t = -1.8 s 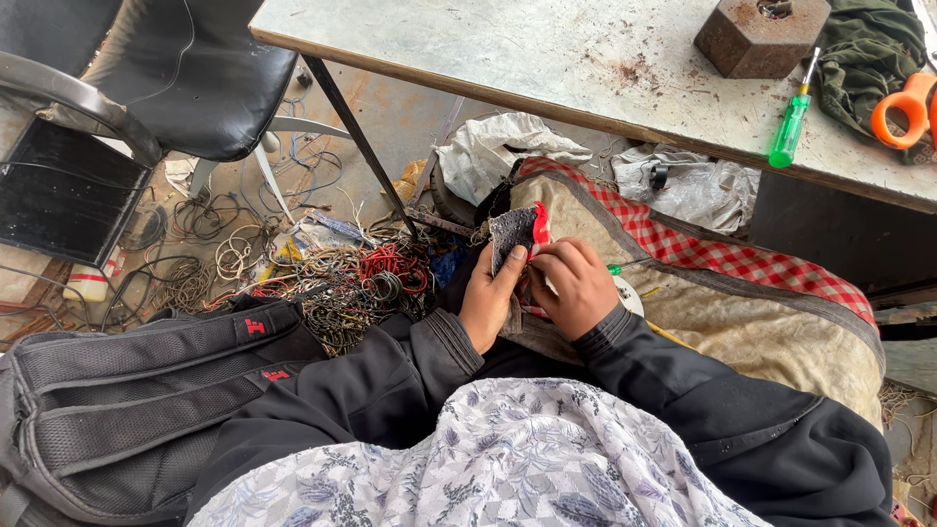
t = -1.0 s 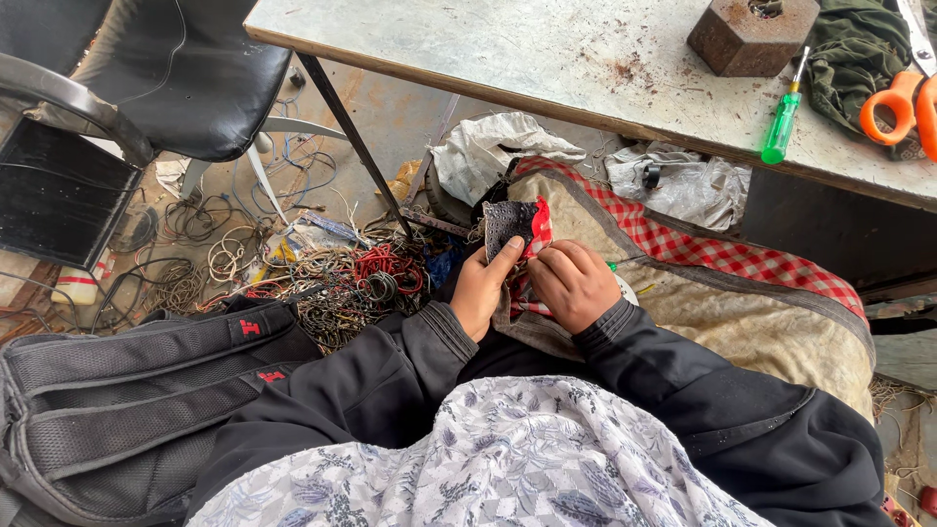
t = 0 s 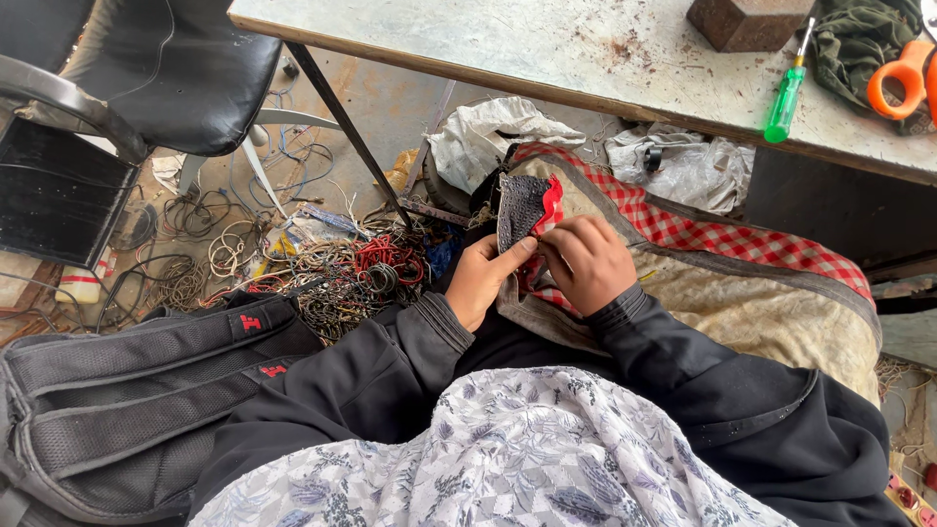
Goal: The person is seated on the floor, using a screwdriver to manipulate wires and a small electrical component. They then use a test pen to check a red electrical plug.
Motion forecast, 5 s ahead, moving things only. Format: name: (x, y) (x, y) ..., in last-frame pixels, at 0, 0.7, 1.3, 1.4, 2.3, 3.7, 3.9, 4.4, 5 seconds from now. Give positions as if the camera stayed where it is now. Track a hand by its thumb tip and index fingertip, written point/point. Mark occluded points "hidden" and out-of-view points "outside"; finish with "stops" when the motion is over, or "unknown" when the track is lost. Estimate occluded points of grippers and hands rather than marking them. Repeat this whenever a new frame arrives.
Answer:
beige cloth with red checkered trim: (681, 278) (682, 275) (682, 277) (682, 275) (702, 254) (688, 259) (687, 273) (685, 277) (681, 277)
left hand: (524, 244)/(533, 243) (521, 235)/(531, 239) (522, 238)/(533, 237) (520, 236)/(532, 237) outside (505, 253)/(512, 243) (516, 260)/(528, 258) (522, 261)/(531, 263) (510, 263)/(528, 263)
right hand: (546, 249)/(547, 234) (541, 250)/(550, 238) (549, 253)/(548, 238) (549, 254)/(547, 236) (554, 254)/(547, 234) (546, 258)/(549, 245) (547, 264)/(545, 248) (547, 274)/(543, 253) (542, 281)/(531, 265)

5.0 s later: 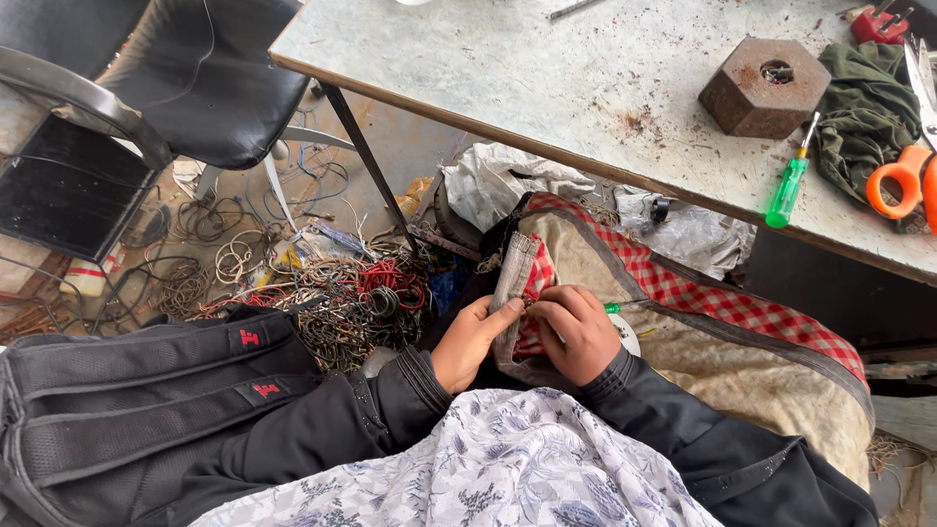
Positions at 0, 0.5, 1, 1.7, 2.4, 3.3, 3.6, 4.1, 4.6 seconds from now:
beige cloth with red checkered trim: (674, 334) (668, 346) (670, 335) (657, 337) (657, 325) (665, 336) (672, 338) (671, 347) (667, 338)
small brass electrical contact: hidden (529, 311) (532, 311) (506, 296) (512, 293) (526, 302) (540, 303) (531, 298) (522, 297)
long yellow-shaft screwdriver with green handle: (674, 385) (674, 385) (674, 385) (674, 385) (674, 385) (693, 409) (699, 415) (727, 430) (632, 410)
left hand: (513, 302)/(529, 303) (507, 298)/(524, 308) (515, 303)/(528, 310) (489, 280)/(521, 281) (491, 283)/(519, 283) (490, 272)/(527, 272) (509, 276)/(541, 280) (508, 273)/(541, 274) (506, 267)/(543, 271)
right hand: (542, 323)/(533, 308) (541, 309)/(540, 296) (539, 310)/(546, 300) (563, 273)/(569, 262) (811, 85)/(800, 70) (593, 354)/(589, 313) (728, 472)/(734, 435) (785, 481)/(789, 461) (694, 489)/(679, 443)

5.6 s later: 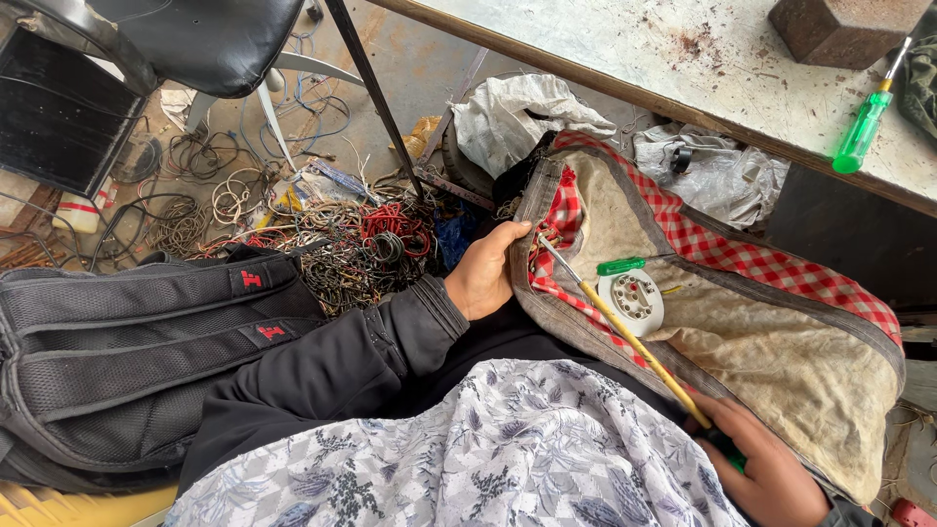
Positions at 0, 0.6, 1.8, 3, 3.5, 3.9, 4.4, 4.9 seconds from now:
long yellow-shaft screwdriver with green handle: (650, 360) (652, 360) (647, 348) (648, 360) (649, 361) (647, 359) (683, 364) (689, 374)
right hand: (700, 447)/(691, 389) (715, 450)/(705, 399) (701, 435)/(710, 374) (717, 450)/(703, 413) (715, 446)/(699, 411) (714, 446)/(700, 410) (744, 462)/(751, 426) (754, 430)/(773, 406)

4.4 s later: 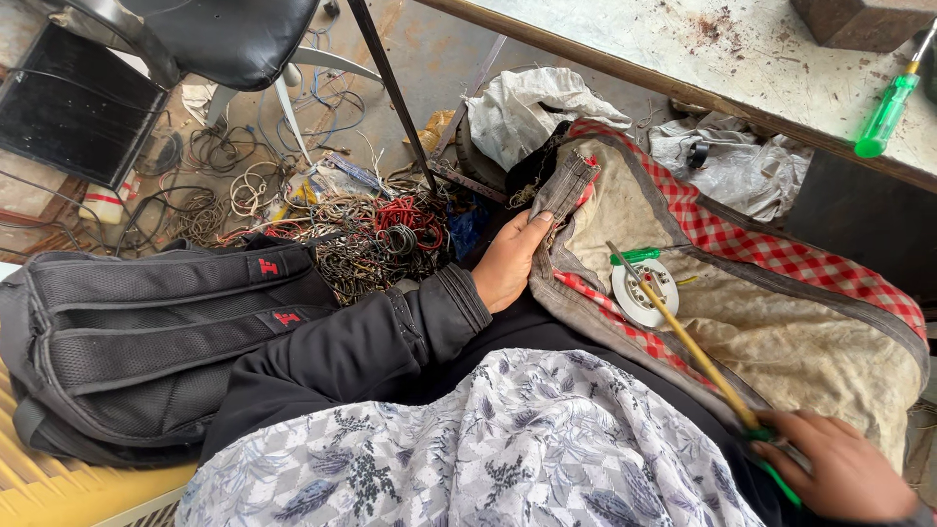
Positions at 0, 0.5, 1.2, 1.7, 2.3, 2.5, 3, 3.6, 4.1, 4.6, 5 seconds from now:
long yellow-shaft screwdriver with green handle: (701, 359) (708, 368) (723, 363) (654, 364) stops
right hand: (765, 459)/(771, 423) (775, 425)/(796, 401) (764, 465)/(766, 410) (718, 452)/(692, 404) (717, 440)/(686, 401) (718, 445)/(688, 402) (724, 453)/(697, 405) (716, 443)/(684, 400) stops

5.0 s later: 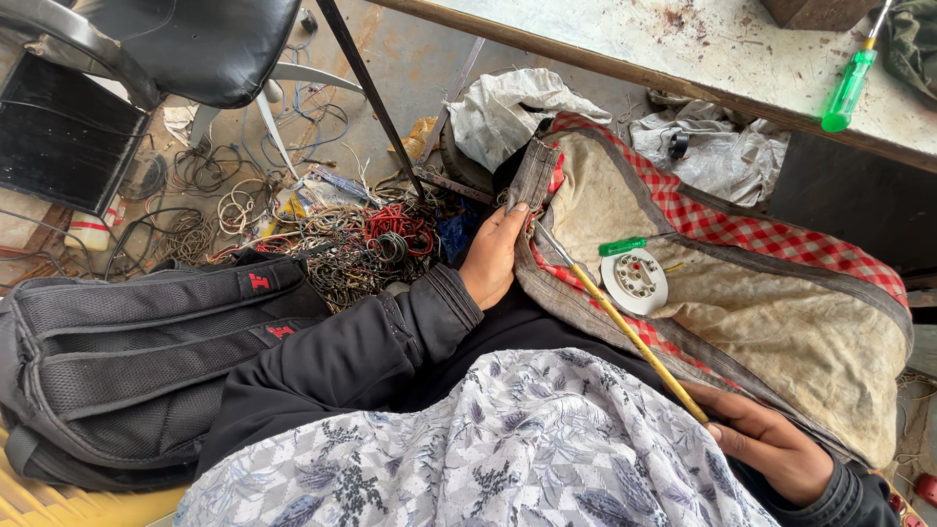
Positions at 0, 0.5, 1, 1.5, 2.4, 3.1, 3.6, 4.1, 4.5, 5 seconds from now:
long yellow-shaft screwdriver with green handle: (647, 353) (647, 354) (650, 352) (649, 352) (646, 356) (642, 356) (652, 361) (649, 357) (659, 338) (714, 335)
right hand: (712, 428)/(679, 389) (714, 426)/(680, 388) (715, 424)/(682, 388) (714, 423)/(682, 387) (701, 434)/(683, 381) (709, 428)/(679, 388) (720, 429)/(681, 397) (696, 419)/(680, 376) (707, 394)/(700, 345) (753, 387)/(750, 351)

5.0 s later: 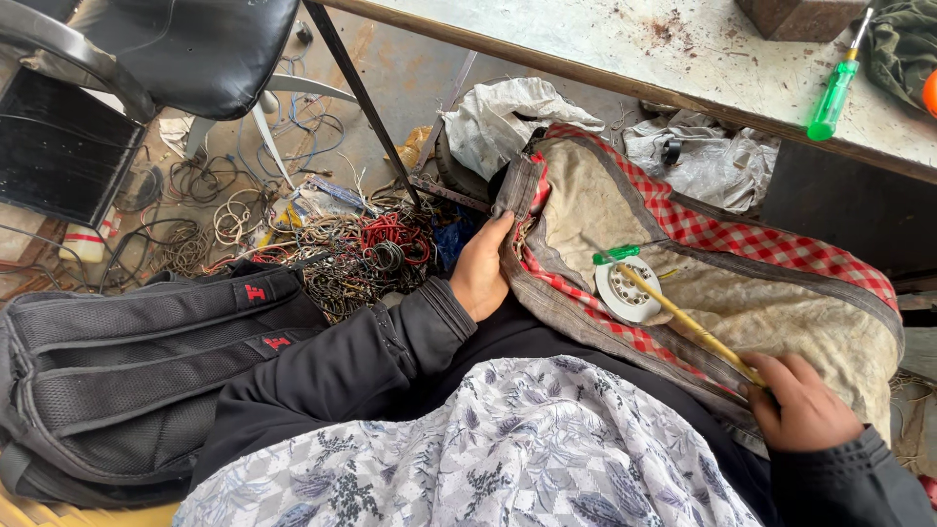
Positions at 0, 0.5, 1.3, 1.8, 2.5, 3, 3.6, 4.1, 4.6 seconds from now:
long yellow-shaft screwdriver with green handle: (710, 340) (720, 349) (657, 362) stops
left hand: (508, 215)/(531, 205) (506, 207)/(533, 208) (503, 206)/(533, 205) (532, 230)/(541, 220) (531, 221)/(538, 205) (520, 207)/(537, 203) stops
right hand: (750, 391)/(746, 356) (764, 425)/(760, 390) (721, 429)/(696, 406) (720, 427)/(698, 403) (714, 449)/(702, 396) (717, 441)/(698, 392) (706, 431)/(688, 389) (719, 441)/(709, 397) (716, 439)/(707, 395)

